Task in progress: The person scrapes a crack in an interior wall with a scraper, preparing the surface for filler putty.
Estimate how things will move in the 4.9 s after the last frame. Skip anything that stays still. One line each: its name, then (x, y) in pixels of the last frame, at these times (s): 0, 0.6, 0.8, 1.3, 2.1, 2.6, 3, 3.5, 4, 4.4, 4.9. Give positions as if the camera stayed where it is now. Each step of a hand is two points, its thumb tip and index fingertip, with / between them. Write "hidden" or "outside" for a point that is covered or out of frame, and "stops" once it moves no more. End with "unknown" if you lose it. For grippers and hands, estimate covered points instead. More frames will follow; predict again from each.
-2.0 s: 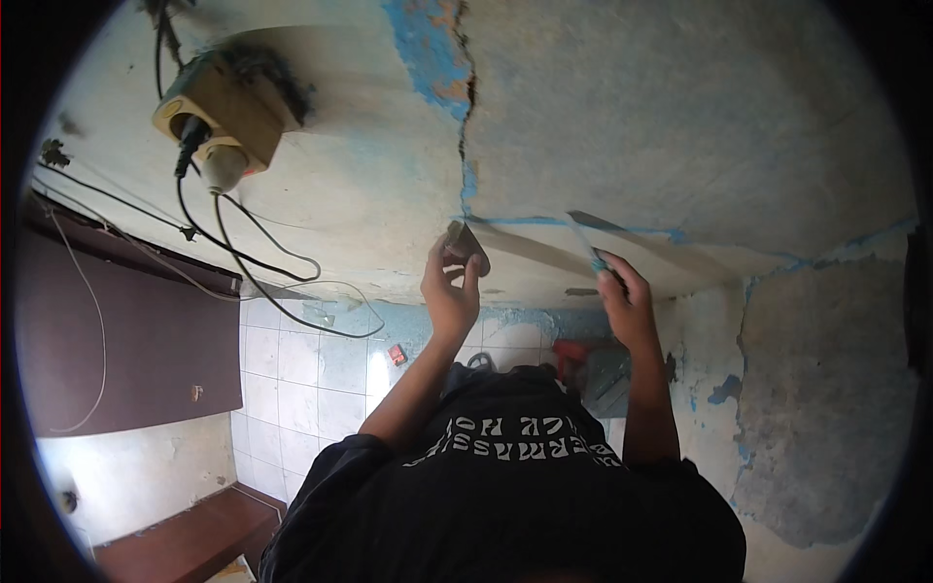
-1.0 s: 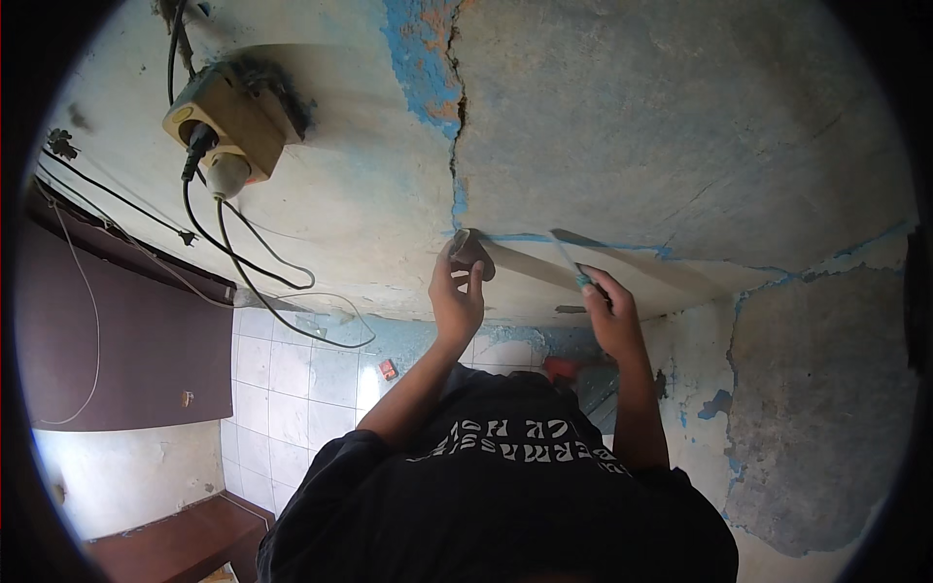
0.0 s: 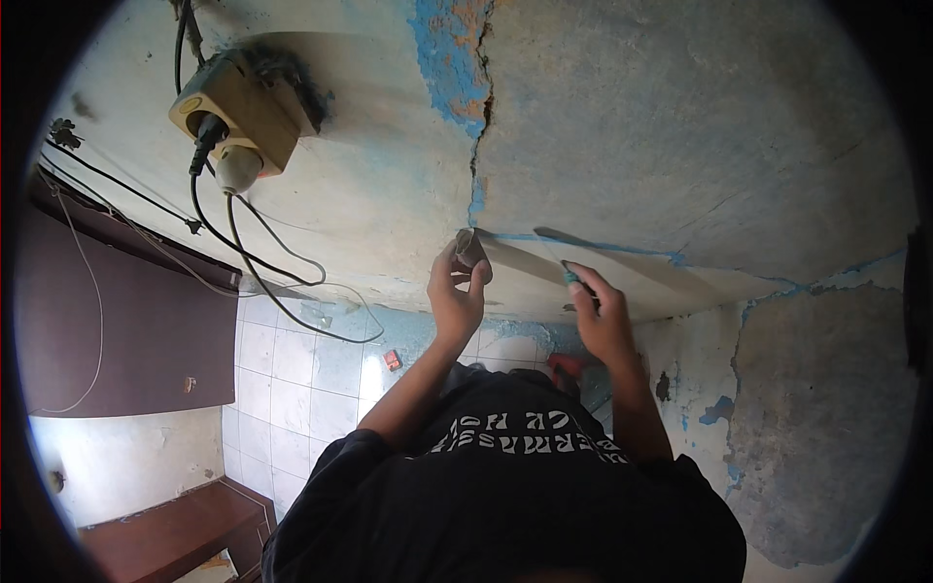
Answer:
dark sanding block: (472, 252) (468, 253) (469, 251) (469, 251) (460, 250) (460, 250) (461, 249) (458, 251) stops
scraper with teal handle: (567, 271) (593, 281) (598, 279) (565, 271) (558, 278) (586, 282) (555, 270) (581, 275) (550, 275) (576, 278) (560, 279)
right hand: (578, 289)/(572, 269) (597, 298)/(592, 278) (600, 296)/(595, 277) (582, 287)/(576, 268) (569, 291)/(562, 271) (589, 298)/(583, 278) (575, 285)/(567, 264) (583, 289)/(577, 268) (563, 290)/(556, 268) (573, 289)/(568, 268) (573, 292)/(567, 270)

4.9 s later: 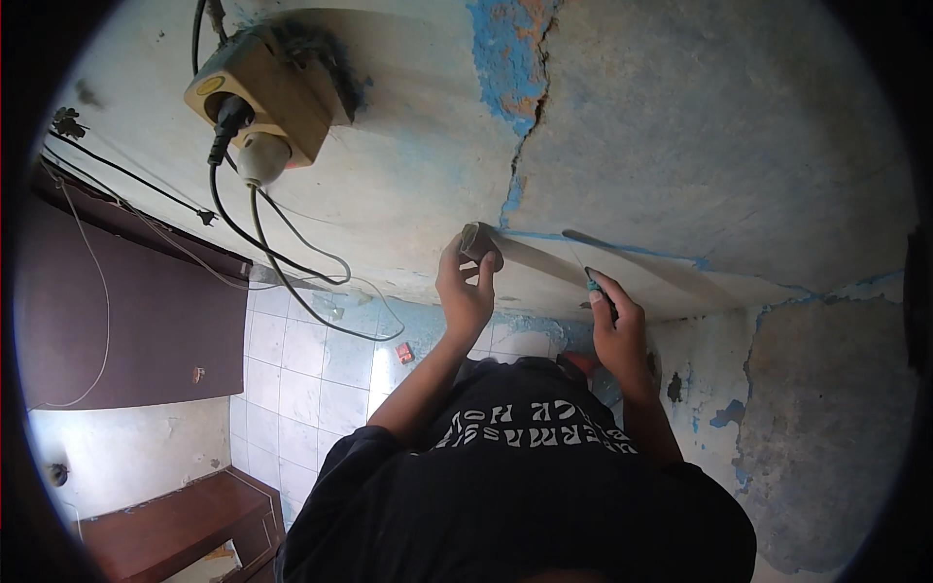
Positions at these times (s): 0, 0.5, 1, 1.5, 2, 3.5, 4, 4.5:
dark sanding block: (480, 245) (482, 246) (479, 253) (482, 253) (490, 255) (571, 252) (569, 249) (606, 252)
scraper with teal handle: (589, 280) (581, 274) (575, 275) (573, 274) (540, 267) (669, 296) stops
left hand: (490, 256)/(468, 231) (493, 257)/(470, 233) (489, 264)/(467, 239) (492, 265)/(471, 239) (500, 266)/(479, 243) (576, 267)/(567, 243) (576, 266)/(569, 241) (607, 270)/(603, 243)
right hand: (602, 294)/(596, 272) (590, 289)/(585, 265) (587, 292)/(581, 271) (577, 288)/(571, 265) (555, 284)/(549, 261) (678, 316)/(670, 297) stops

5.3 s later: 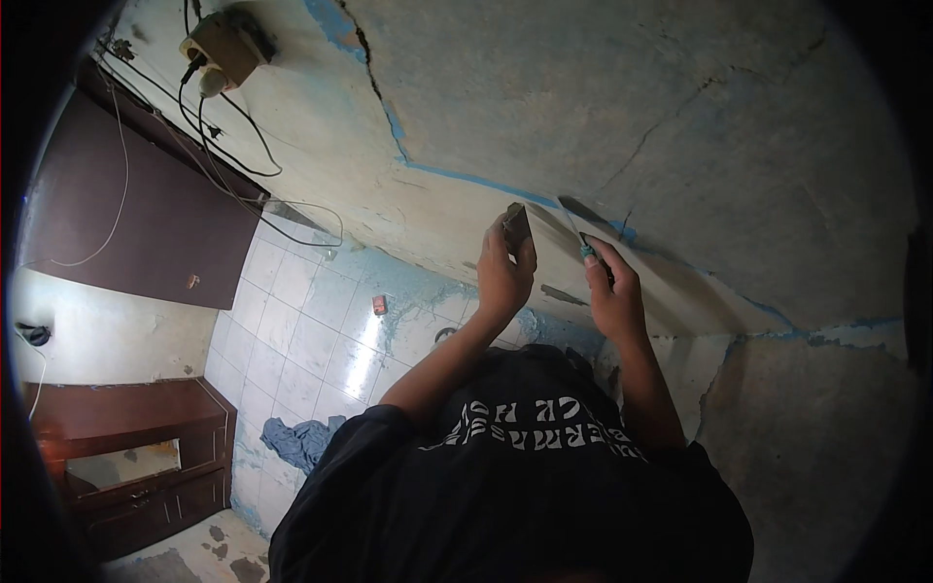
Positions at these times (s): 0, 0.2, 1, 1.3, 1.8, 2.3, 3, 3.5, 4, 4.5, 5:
dark sanding block: (518, 229) (507, 224) (495, 224) (478, 224) (458, 212) (437, 207) (410, 196) (405, 190) stops
scraper with teal handle: (583, 245) (587, 247) (577, 246) (577, 246) (544, 235) (560, 243) (502, 224) (466, 213) (452, 210) (455, 215) (463, 217)
left hand: (526, 242)/(506, 215) (519, 239)/(496, 212) (505, 234)/(483, 212) (489, 233)/(465, 209) (467, 220)/(445, 197) (447, 214)/(428, 192) (419, 203)/(401, 183) (412, 197)/(395, 178) stops
right hand: (588, 261)/(585, 244) (589, 261)/(586, 243) (579, 261)/(578, 238) (582, 262)/(579, 241) (555, 254)/(555, 233) (555, 253)/(555, 234) (503, 236)/(502, 216) (471, 227)/(473, 207) (458, 227)/(460, 207) (453, 226)/(458, 205) (466, 230)/(472, 210)

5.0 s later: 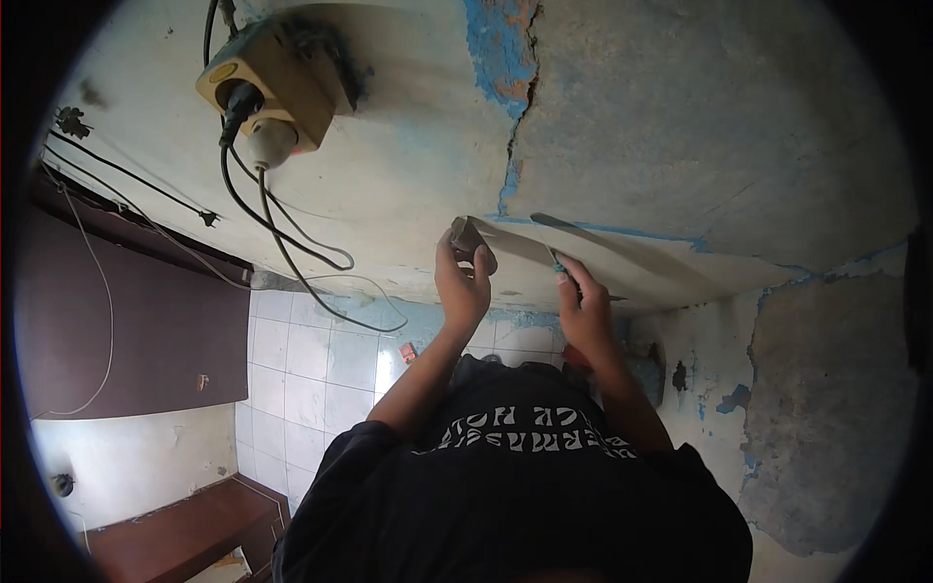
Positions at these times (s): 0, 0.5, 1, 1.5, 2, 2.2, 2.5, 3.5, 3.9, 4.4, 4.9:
dark sanding block: (469, 240) (470, 240) (468, 240) (464, 242) (461, 237) (458, 239) (467, 240) (538, 248) (556, 247) (632, 248) (621, 246)
scraper with teal handle: (555, 262) (558, 261) (558, 260) (554, 261) (546, 260) (556, 262) (553, 263) (642, 298) (655, 291) (673, 280) (681, 282)
left hand: (481, 250)/(456, 228) (482, 250)/(458, 227) (479, 249)/(455, 225) (475, 250)/(454, 225) (472, 248)/(451, 223) (468, 252)/(448, 225) (479, 251)/(459, 224) (541, 260)/(529, 234) (559, 261)/(550, 235) (624, 264)/(628, 241) (621, 265)/(621, 242)
right hand: (564, 275)/(561, 253) (564, 273)/(560, 254) (559, 270)/(554, 253) (563, 274)/(559, 254) (553, 271)/(547, 250) (560, 275)/(555, 254) (562, 277)/(557, 255) (649, 312)/(641, 295) (664, 304)/(654, 289) (682, 295)/(674, 273) (689, 296)/(682, 276)

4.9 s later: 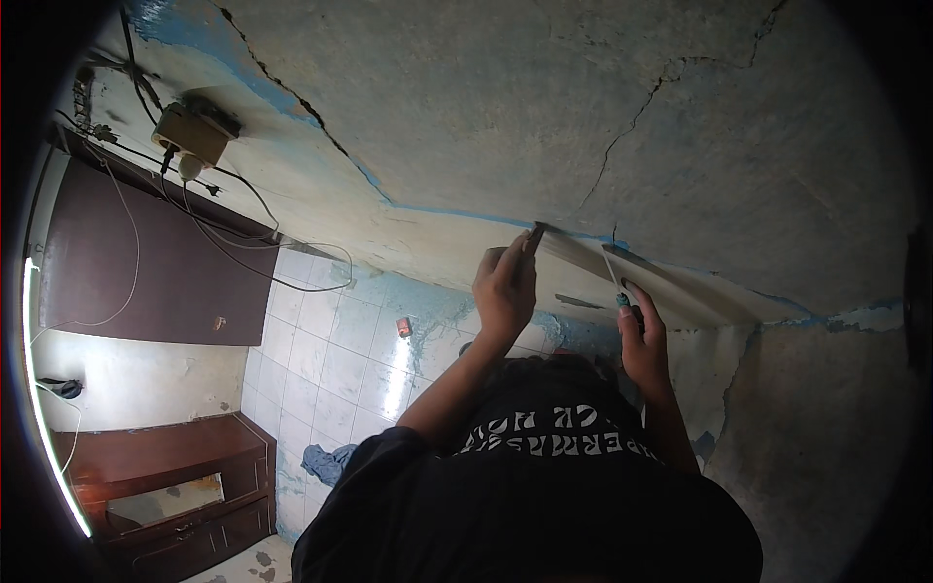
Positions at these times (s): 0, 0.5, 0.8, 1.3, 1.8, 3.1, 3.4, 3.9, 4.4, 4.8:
dark sanding block: (534, 240) (496, 239) (482, 239) (491, 243) (471, 232) (452, 231) (450, 231) (445, 234) (442, 231) (432, 230)
scraper with teal handle: (620, 293) (623, 296) (587, 282) (569, 270) (562, 271) (551, 266) (545, 264) (552, 270) (493, 251) (510, 259)
left hand: (533, 261)/(532, 235) (501, 250)/(496, 230) (491, 255)/(468, 234) (499, 258)/(482, 235) (476, 244)/(463, 224) (458, 245)/(444, 225) (457, 245)/(443, 224) (451, 249)/(439, 228) (446, 246)/(434, 225) (437, 244)/(424, 224)
right hand: (624, 311)/(624, 287) (627, 312)/(627, 288) (595, 296)/(589, 279) (575, 285)/(571, 263) (567, 284)/(567, 266) (560, 281)/(559, 262) (553, 278)/(554, 259) (545, 278)/(547, 261) (506, 266)/(506, 246) (519, 274)/(522, 255)

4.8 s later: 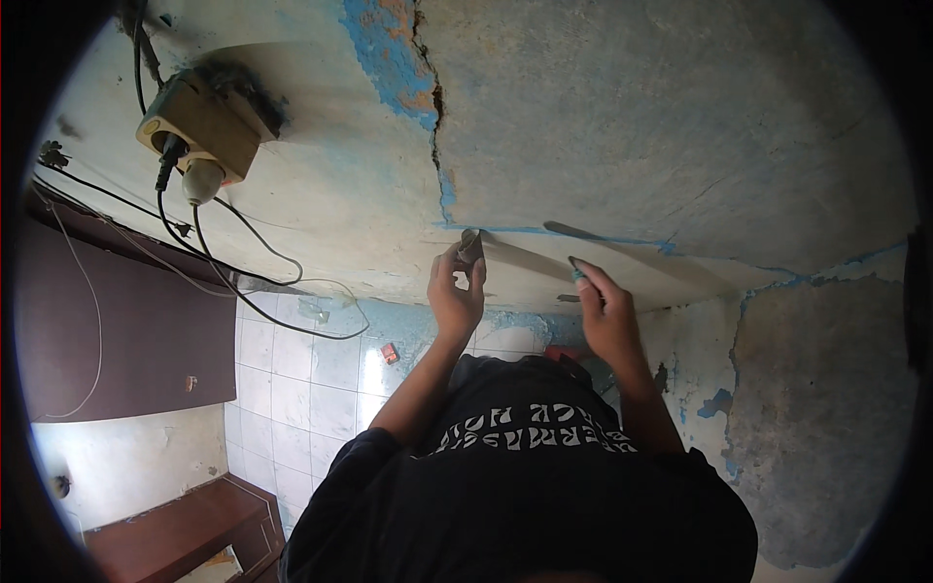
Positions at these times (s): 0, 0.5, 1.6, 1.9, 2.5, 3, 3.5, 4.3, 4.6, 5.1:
dark sanding block: (471, 249) (472, 248) (444, 251) (435, 252) (435, 250) (434, 250) (438, 251) (439, 261) (461, 246) (466, 248)
scraper with teal handle: (573, 270) (583, 271) (504, 259) (512, 260) (494, 262) (506, 265) (497, 266) (554, 279) (630, 299) (623, 302)
left hand: (477, 264)/(463, 243) (479, 260)/(464, 239) (451, 266)/(436, 244) (445, 267)/(429, 246) (444, 263)/(428, 242) (445, 263)/(427, 243) (448, 266)/(431, 245) (450, 275)/(434, 253) (474, 259)/(462, 239) (476, 255)/(463, 242)
right hand: (587, 283)/(582, 264) (587, 280)/(582, 262) (523, 277)/(517, 259) (523, 277)/(517, 258) (502, 275)/(496, 256) (508, 276)/(504, 257) (505, 274)/(501, 256) (553, 290)/(549, 272) (631, 313)/(626, 297) (628, 313)/(621, 293)

